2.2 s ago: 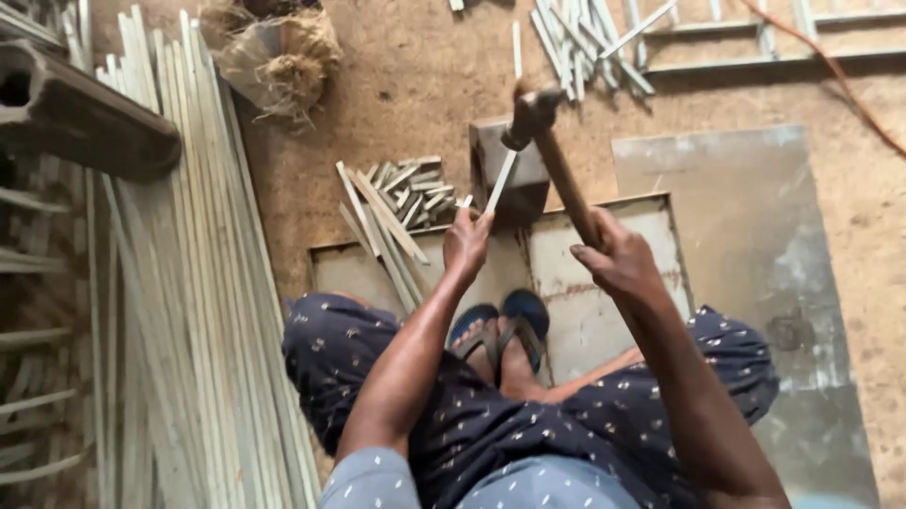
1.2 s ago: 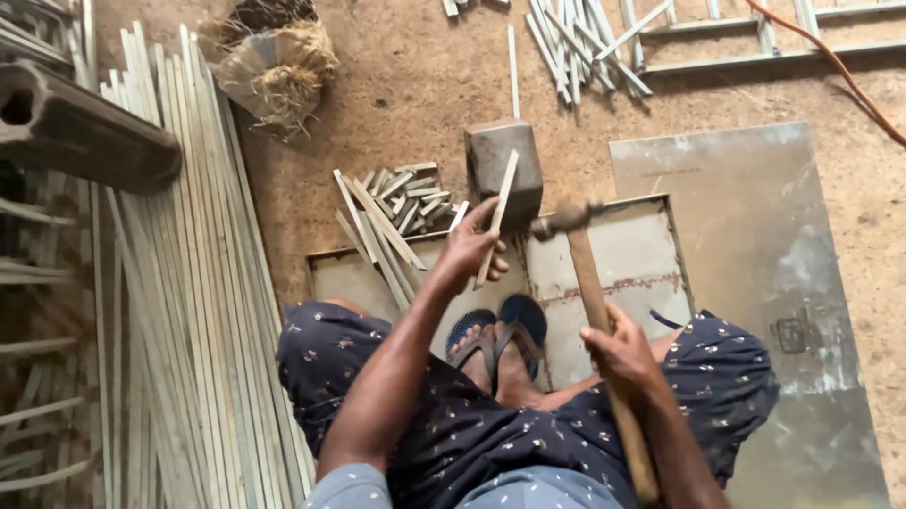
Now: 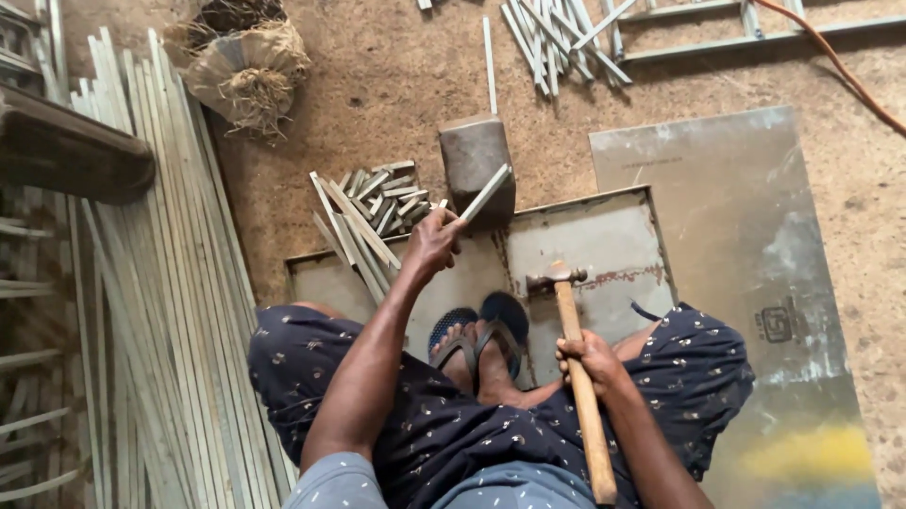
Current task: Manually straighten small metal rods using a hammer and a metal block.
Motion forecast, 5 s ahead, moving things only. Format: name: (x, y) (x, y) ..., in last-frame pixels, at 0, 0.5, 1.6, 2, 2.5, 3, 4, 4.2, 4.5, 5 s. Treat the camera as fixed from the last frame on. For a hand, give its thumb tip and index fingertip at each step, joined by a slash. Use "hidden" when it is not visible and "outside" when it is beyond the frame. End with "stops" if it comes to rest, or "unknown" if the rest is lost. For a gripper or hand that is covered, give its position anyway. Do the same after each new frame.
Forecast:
ball-peen hammer with wooden handle: (582, 375) (583, 383) (621, 210) (599, 267) (593, 270) (594, 328) (621, 217) (576, 242) (599, 262) (583, 328)
short square metal rod: (470, 212) (460, 216) (456, 205) (454, 207) (447, 203) (457, 192) (453, 188) (455, 187) (452, 189) (452, 196)
left hand: (461, 218)/(455, 225) (466, 223)/(450, 223) (438, 208)/(440, 201) (438, 207)/(440, 204) (436, 207)/(435, 201) (436, 192)/(438, 192) (431, 188)/(433, 186) (432, 190)/(433, 191) (433, 191)/(432, 194) (441, 195)/(442, 195)
right hand: (558, 344)/(563, 342) (557, 338)/(564, 339) (589, 227)/(600, 197) (567, 242)/(574, 225) (566, 256)/(575, 230) (569, 311)/(579, 296) (590, 230)/(609, 218) (566, 243)/(581, 223) (575, 248)/(588, 237) (560, 291)/(566, 276)

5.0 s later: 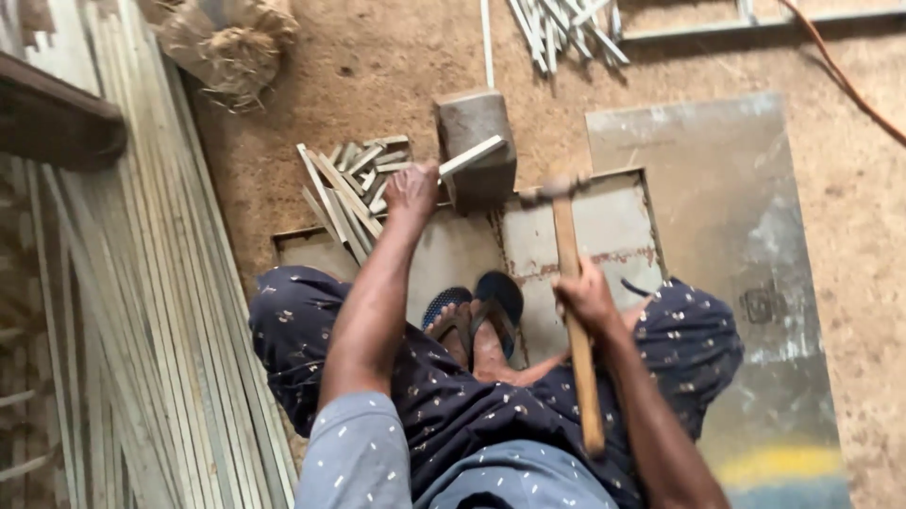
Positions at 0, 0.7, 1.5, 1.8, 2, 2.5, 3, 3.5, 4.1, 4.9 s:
ball-peen hammer with wooden handle: (575, 311) (708, 119) (556, 188) (599, 218) (710, 132) (591, 263) (585, 356) stops
short square metal rod: (440, 173) (477, 189) (486, 186) (483, 187) (484, 187) (481, 179) (481, 160) (487, 123) (480, 113) (482, 151)
left hand: (429, 171)/(430, 170) (477, 189)/(476, 213) (485, 192)/(482, 215) (487, 193)/(480, 203) (483, 194)/(484, 209) (482, 191)/(478, 202) (484, 191)/(475, 186) (481, 146)/(499, 154) (471, 121)/(491, 129) (484, 174)/(492, 183)
right hand: (552, 273)/(558, 259) (632, 158)/(670, 140) (560, 220)/(570, 188) (579, 247)/(591, 211) (649, 188)/(681, 164) (566, 256)/(575, 238) (567, 316)/(569, 316) (560, 316)/(564, 317) (560, 317)/(564, 318) (559, 325)/(565, 306)

